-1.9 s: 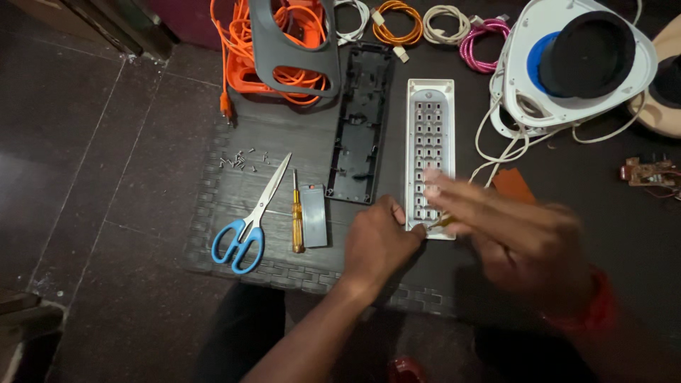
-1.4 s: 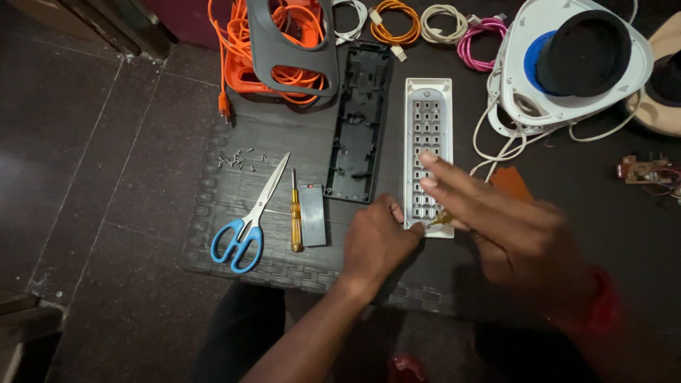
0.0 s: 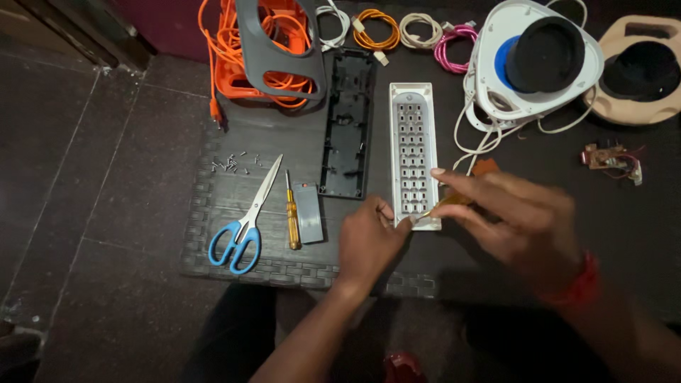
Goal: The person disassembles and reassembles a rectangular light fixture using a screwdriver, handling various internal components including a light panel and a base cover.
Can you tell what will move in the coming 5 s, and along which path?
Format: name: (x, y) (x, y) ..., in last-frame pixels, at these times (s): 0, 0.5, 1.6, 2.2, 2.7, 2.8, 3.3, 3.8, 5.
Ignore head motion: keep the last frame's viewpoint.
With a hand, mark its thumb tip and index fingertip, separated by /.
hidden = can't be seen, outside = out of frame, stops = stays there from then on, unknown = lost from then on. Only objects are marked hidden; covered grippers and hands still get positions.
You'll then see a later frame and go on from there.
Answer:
white rectangular light housing: (415, 156) (416, 155) (456, 189) (440, 164) (432, 166) stops
long yellow screwdriver: (448, 200) (441, 206) (504, 196) (485, 183) (482, 185) (481, 186) (479, 189) (478, 193) (479, 218)
left hand: (410, 220)/(389, 218) (401, 219)/(389, 215) (442, 221)/(431, 197) (439, 220)/(429, 203) (438, 218)/(424, 205) (436, 219)/(422, 206) (435, 219)/(421, 206) (436, 219)/(420, 207) (432, 215)/(418, 204)
right hand: (437, 219)/(437, 177) (438, 213)/(436, 181) (522, 163)/(511, 155) (484, 178)/(477, 139) (487, 179)/(473, 156) (486, 181)/(472, 158) (485, 186)/(471, 163) (478, 187)/(476, 161) (464, 226)/(493, 208)

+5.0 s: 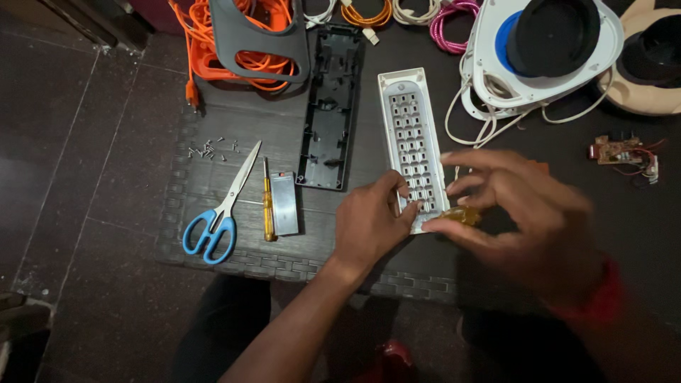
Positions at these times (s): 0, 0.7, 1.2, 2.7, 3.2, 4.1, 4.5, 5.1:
long yellow screwdriver: (455, 217) (464, 204) (461, 214) hidden (479, 209) (515, 213) (607, 213) (506, 230)
left hand: (416, 206)/(402, 194) (419, 203)/(404, 192) (420, 204)/(407, 189) (422, 198)/(408, 191) (423, 198)/(407, 192) (423, 199)/(413, 187) (410, 201)/(406, 183) (404, 199)/(385, 199)
right hand: (438, 225)/(473, 206) (448, 229)/(449, 194) (453, 230)/(428, 183) (464, 232)/(446, 223) (463, 223)/(464, 209) (475, 196)/(504, 193) outside/(614, 160) (479, 216)/(520, 185)

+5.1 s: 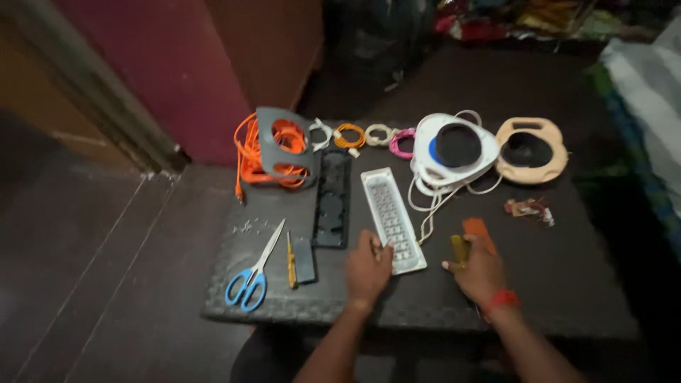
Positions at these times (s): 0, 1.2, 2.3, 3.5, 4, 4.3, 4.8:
long yellow screwdriver: (464, 266) (453, 219) stops
orange-brown rectangular circuit panel: (481, 236) (481, 236) (481, 236) (481, 236) (481, 236) (481, 236) (491, 248)
gray rectangular battery: (304, 261) (304, 261) hidden (364, 227) (365, 213) (381, 217) (381, 217)
left hand: (390, 249)/(377, 250) (384, 242)/(372, 241) (322, 245)/(314, 231) (349, 209)/(337, 188) (354, 222)/(343, 202) (362, 223)/(354, 198) (386, 229)/(391, 210)
right hand: (447, 263)/(467, 237) (410, 222)/(417, 215) (370, 207)/(373, 194) (366, 218)/(374, 223) (366, 245)/(369, 226) (417, 228)/(414, 224) (475, 240)/(498, 251)

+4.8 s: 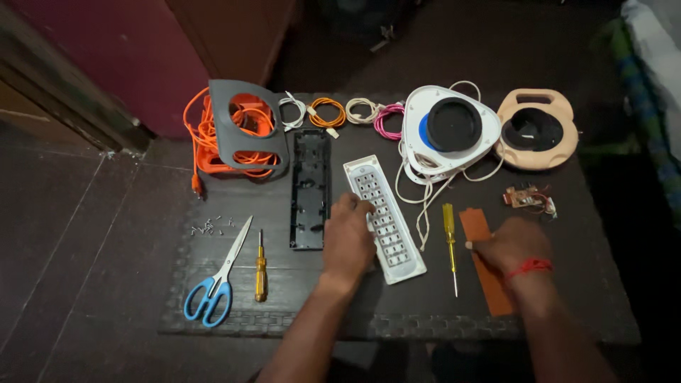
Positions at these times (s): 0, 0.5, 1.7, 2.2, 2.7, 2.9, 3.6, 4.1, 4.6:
white rectangular light housing: (384, 218) (377, 230) (392, 250) (393, 263) (392, 264) (391, 266) (392, 265) (391, 264) (381, 263)
orange-brown rectangular circuit panel: (487, 261) (426, 235) (388, 249) (390, 261) (391, 263) (388, 263) (390, 264) (389, 263) (379, 263)
left hand: (366, 232)/(372, 210) (356, 225)/(352, 192) (375, 240)/(359, 211) (377, 251)/(360, 192) (377, 239)/(363, 193) (377, 238)/(361, 196) (377, 240)/(362, 196) (376, 238)/(362, 194) (377, 227)/(354, 193)
right hand: (469, 244)/(494, 258) (419, 207)/(425, 203) (394, 223)/(395, 211) (383, 250)/(383, 209) (383, 250)/(388, 209) (383, 250)/(388, 209) (383, 252)/(390, 209) (389, 248)/(389, 208) (391, 219)/(390, 206)

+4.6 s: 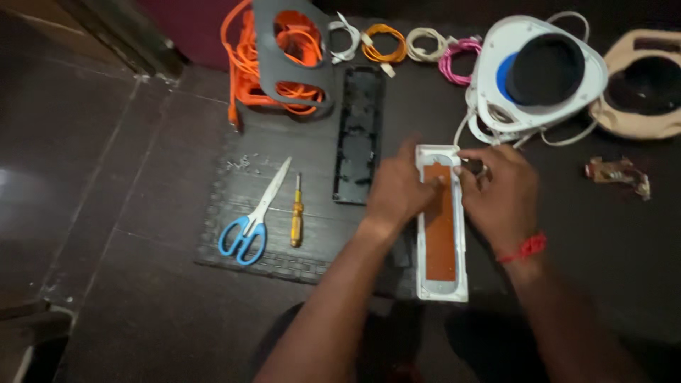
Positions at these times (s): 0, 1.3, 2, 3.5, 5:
long yellow screwdriver: (525, 193) (525, 193) (525, 193) (525, 193) (492, 178)
left hand: (439, 180)/(414, 138) (251, 175)/(247, 158) (234, 173)/(234, 159) (275, 146)/(277, 142) (445, 181)/(449, 182)
right hand: (460, 173)/(462, 157) (288, 180)/(283, 161) (275, 175)/(277, 169) (301, 216)/(286, 205) (461, 179)/(468, 164)

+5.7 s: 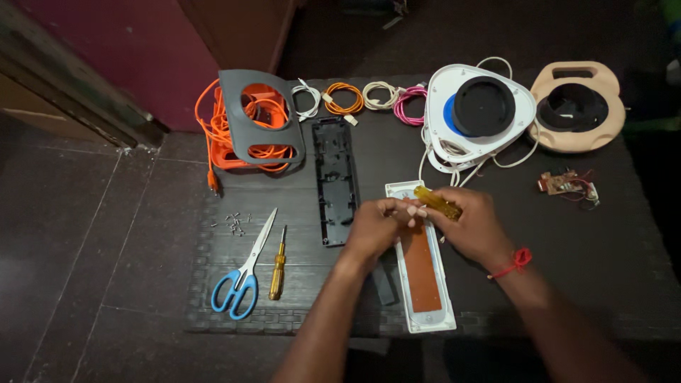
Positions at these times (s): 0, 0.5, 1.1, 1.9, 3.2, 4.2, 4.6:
white rectangular light housing: (419, 255) (419, 255) (429, 266) (425, 270) stops
long yellow screwdriver: (445, 207) (451, 199) (440, 207) (431, 210) (417, 217) (422, 215) (464, 181)
orange-brown rectangular circuit panel: (419, 256) (419, 256) (425, 265) (422, 269) (427, 272) stops
left hand: (412, 210)/(417, 214) (406, 199)/(402, 192) (419, 247)/(401, 189) (394, 212)/(388, 199) (389, 213)/(388, 205) (394, 219)/(388, 207) (403, 223)/(389, 209)
right hand: (423, 212)/(423, 199) (429, 201)/(432, 193) (425, 212)/(433, 199) (420, 219)/(427, 205) (413, 222)/(411, 211) (410, 229)/(412, 217) (449, 177)/(440, 178)

